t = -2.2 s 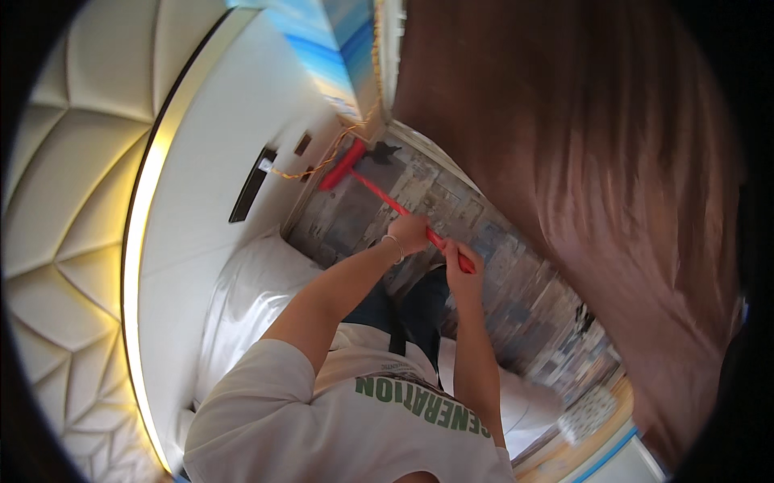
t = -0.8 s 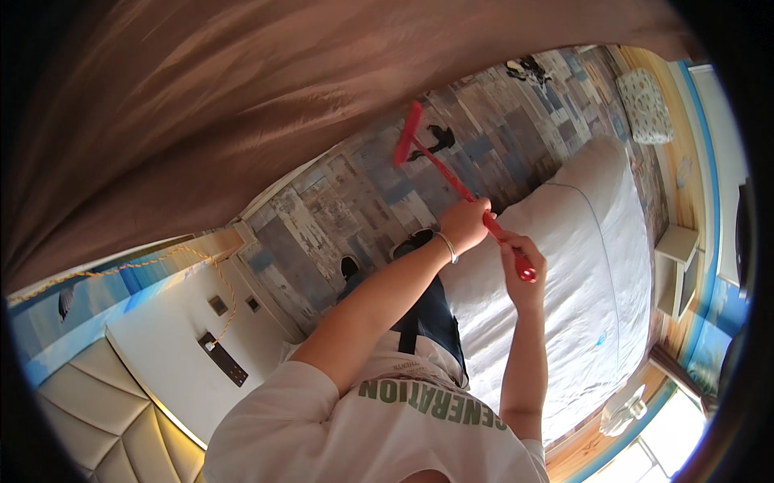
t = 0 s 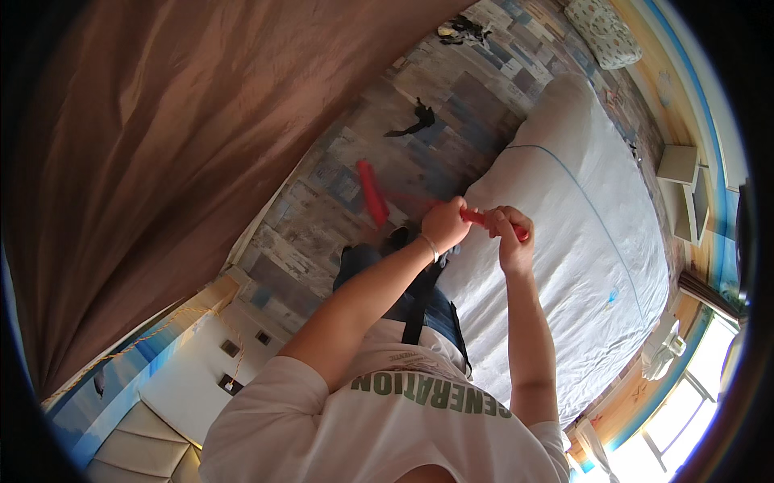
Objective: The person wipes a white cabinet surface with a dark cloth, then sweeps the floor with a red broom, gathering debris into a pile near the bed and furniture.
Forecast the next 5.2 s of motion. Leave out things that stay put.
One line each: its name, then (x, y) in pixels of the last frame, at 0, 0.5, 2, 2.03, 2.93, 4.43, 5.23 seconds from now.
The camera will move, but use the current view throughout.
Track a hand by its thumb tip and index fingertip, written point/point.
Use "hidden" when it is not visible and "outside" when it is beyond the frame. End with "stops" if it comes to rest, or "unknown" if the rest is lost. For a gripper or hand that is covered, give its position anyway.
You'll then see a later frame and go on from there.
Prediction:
red broom: (417, 205) (435, 153) (513, 89) (520, 87) (442, 59) (532, 4) (604, 44)
black plastic scrap: (420, 118) (420, 118) (420, 118) (420, 118) (420, 118) (420, 118) (573, 73)
clump of dark scraps: (463, 31) (463, 31) (463, 31) (463, 31) (463, 31) (463, 31) (567, 67)
left hand: (475, 210)/(462, 213) (476, 186)/(462, 188) (530, 128)/(523, 129) (534, 125)/(527, 126) (466, 89)/(459, 91) (541, 44)/(532, 40) (611, 83)/(607, 81)
right hand: (495, 214)/(490, 228) (491, 218)/(496, 228) (553, 109)/(562, 116) (553, 106)/(564, 114) (497, 57)/(497, 63) (574, 24)/(570, 25) (644, 67)/(638, 69)

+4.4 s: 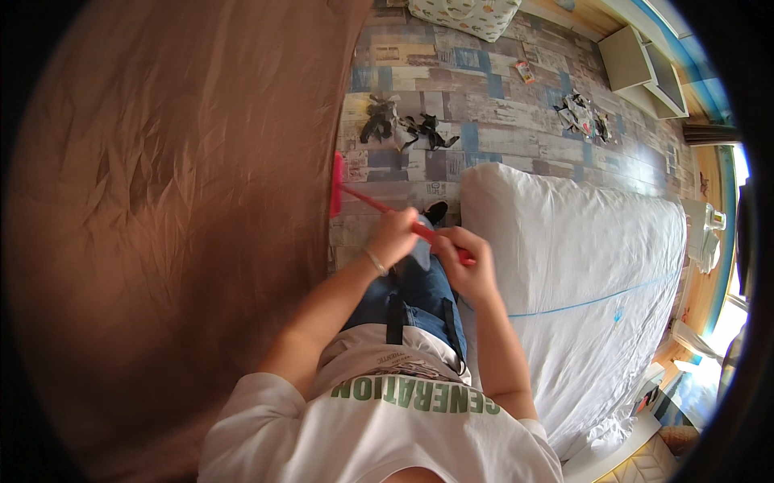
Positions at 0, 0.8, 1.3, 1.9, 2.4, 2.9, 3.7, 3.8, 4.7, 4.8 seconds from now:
red broom: (375, 204) (487, 127) (429, 174) (507, 116) (405, 87) (461, 24) (499, 21) (484, 13) (573, 34) (564, 27)
black plastic scrap: (428, 132) (469, 120) (514, 121) stops
clump of dark scraps: (380, 118) (462, 87) (499, 87) stops
small orange packet: (525, 71) (525, 71) (525, 71) (525, 71) (525, 71) (525, 71) (525, 71) (525, 71) (559, 94) (560, 101)
left hand: (420, 222)/(409, 225) (523, 171)/(518, 168) (476, 200)/(466, 203) (535, 159)/(525, 158) (433, 120)/(423, 123) (481, 63)/(471, 63) (513, 62)/(504, 60) (500, 51)/(490, 49) (578, 72)/(570, 66) (571, 66)/(563, 61)
right hand: (436, 239)/(432, 241) (562, 165)/(553, 176) (504, 193)/(500, 202) (556, 169)/(559, 170) (452, 91)/(449, 99) (493, 29)/(491, 30) (521, 22)/(520, 25) (516, 19)/(512, 22) (596, 43)/(595, 44) (590, 40)/(589, 40)

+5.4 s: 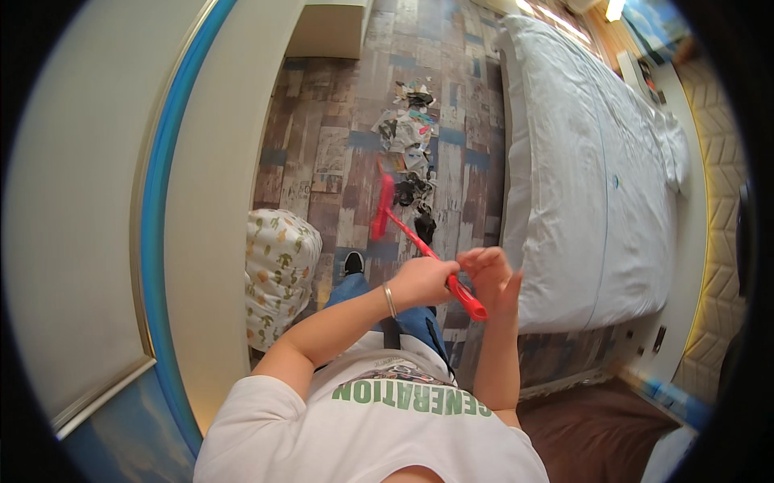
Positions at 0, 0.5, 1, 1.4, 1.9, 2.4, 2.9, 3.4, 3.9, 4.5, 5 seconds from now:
red broom: (417, 242) (439, 305) (418, 260) (441, 236) (467, 331) (461, 226) (495, 244) (455, 132) (506, 138) (465, 84) (497, 86)
black plastic scrap: (424, 225) (424, 225) (420, 227) (403, 185) (384, 184) stops
clump of dark scraps: (412, 190) (412, 190) (412, 190) (404, 170) (393, 172) stops
pile of paper scraps: (409, 124) (409, 124) (409, 124) (409, 124) (409, 124) (409, 124) (409, 124) (409, 124) (409, 124) (414, 85) (435, 48)
left hand: (459, 291)/(448, 278) (431, 352)/(425, 337) (390, 268)/(391, 262) (407, 282)/(415, 278) (451, 329)/(452, 325) (454, 257)/(458, 252) (487, 235)/(485, 233) (461, 139)/(462, 133) (501, 133)/(499, 128) (505, 89)/(501, 84) (511, 97)/(504, 91)
right hand: (510, 273)/(477, 267) (424, 309)/(418, 308) (390, 242)/(387, 243) (408, 223)/(405, 226) (440, 314)/(439, 316) (420, 212)/(418, 213) (464, 238)/(462, 239) (420, 145)/(421, 147) (477, 154)/(475, 156) (434, 109)/(434, 112) (471, 110)/(472, 114)

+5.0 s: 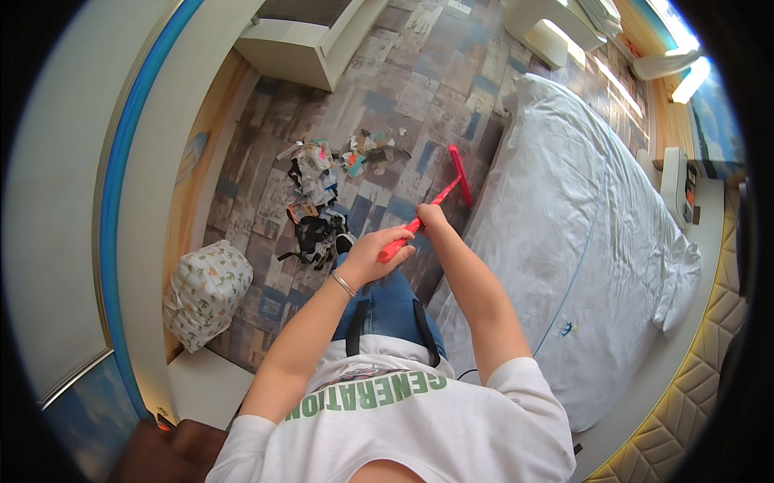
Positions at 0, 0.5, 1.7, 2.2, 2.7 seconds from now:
red broom: (437, 200) (326, 170) (316, 111) (324, 115) (319, 136)
pile of paper scraps: (327, 164) (304, 145) (299, 146) (302, 168) (302, 168)
left hand: (408, 254)/(407, 238) (293, 221)/(294, 209) (292, 145)/(289, 133) (312, 150)/(306, 143) (342, 179)/(330, 169)
right hand: (411, 207)/(411, 211) (311, 189)/(311, 193) (308, 141)/(315, 142) (316, 149)/(327, 147) (322, 163)/(325, 162)

